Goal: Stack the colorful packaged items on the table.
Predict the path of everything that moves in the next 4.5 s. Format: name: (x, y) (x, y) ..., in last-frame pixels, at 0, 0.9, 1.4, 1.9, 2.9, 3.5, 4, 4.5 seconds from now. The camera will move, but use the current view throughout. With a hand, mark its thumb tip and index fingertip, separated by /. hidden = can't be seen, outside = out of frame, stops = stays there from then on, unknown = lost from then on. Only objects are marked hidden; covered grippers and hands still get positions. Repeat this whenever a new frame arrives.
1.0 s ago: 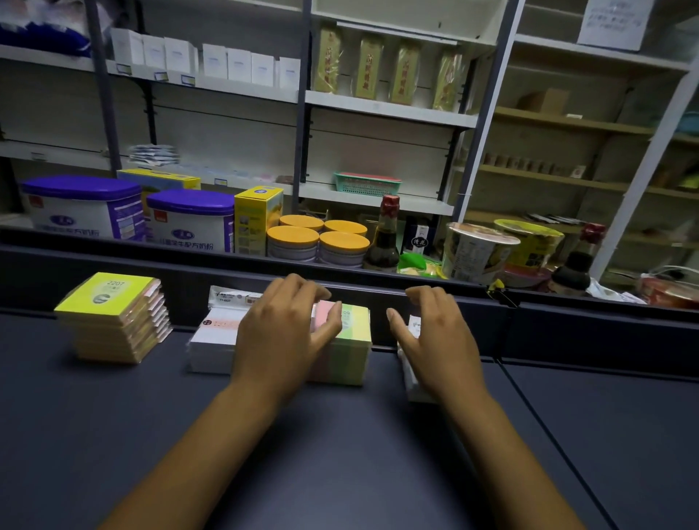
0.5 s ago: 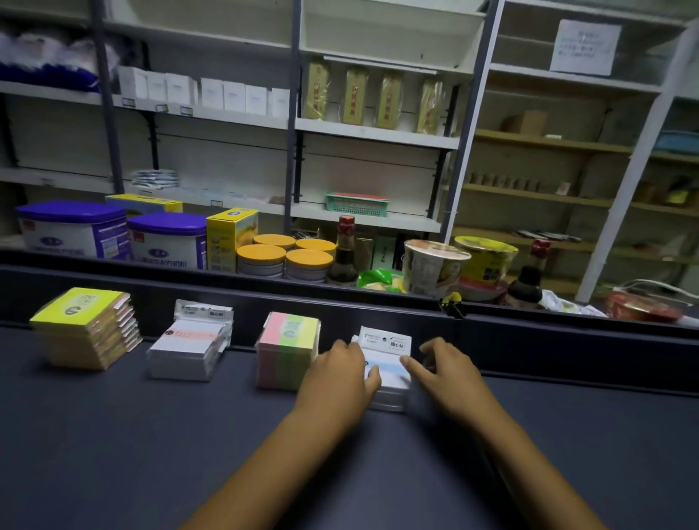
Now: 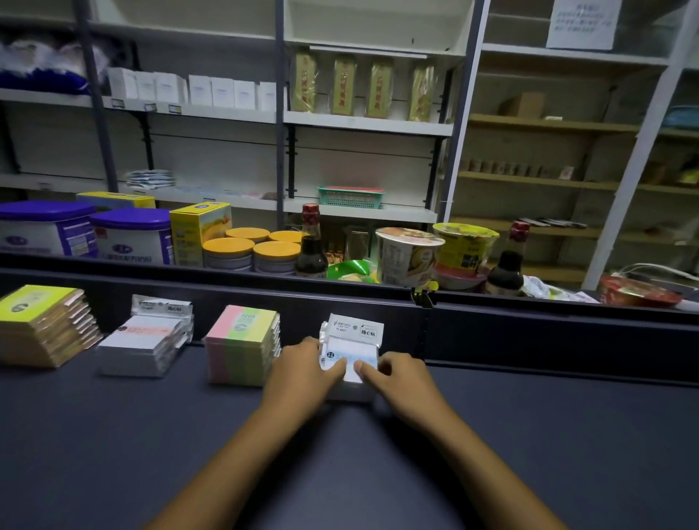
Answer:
stack of white sticky note packs with blue band: (351, 361) (356, 353) (359, 350) (369, 318) (365, 358) stops
left hand: (342, 356)/(321, 343) (335, 369)/(341, 338) (337, 372)/(343, 330) (349, 343)/(335, 313) (341, 371)/(345, 338) (336, 373)/(369, 329) (336, 372)/(363, 321) (333, 372)/(364, 322)
right hand: (356, 363)/(378, 384) (361, 372)/(371, 347) (366, 367)/(367, 335) (361, 348)/(362, 330) (372, 379)/(373, 336) (370, 376)/(375, 329) (367, 375)/(375, 327) (369, 377)/(373, 334)

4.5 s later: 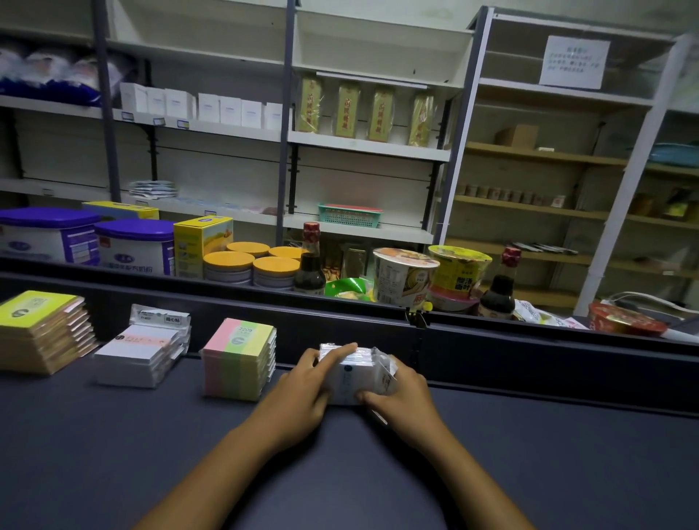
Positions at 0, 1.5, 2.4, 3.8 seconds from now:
stack of white sticky note packs with blue band: (357, 376) (347, 365) (350, 380) (350, 383)
left hand: (327, 388)/(359, 340) (342, 382)/(333, 350) (352, 376)/(328, 393) (338, 420)/(327, 397)
right hand: (362, 395)/(368, 352) (358, 391)/(365, 361) (363, 389)/(366, 397) (364, 426)/(369, 380)

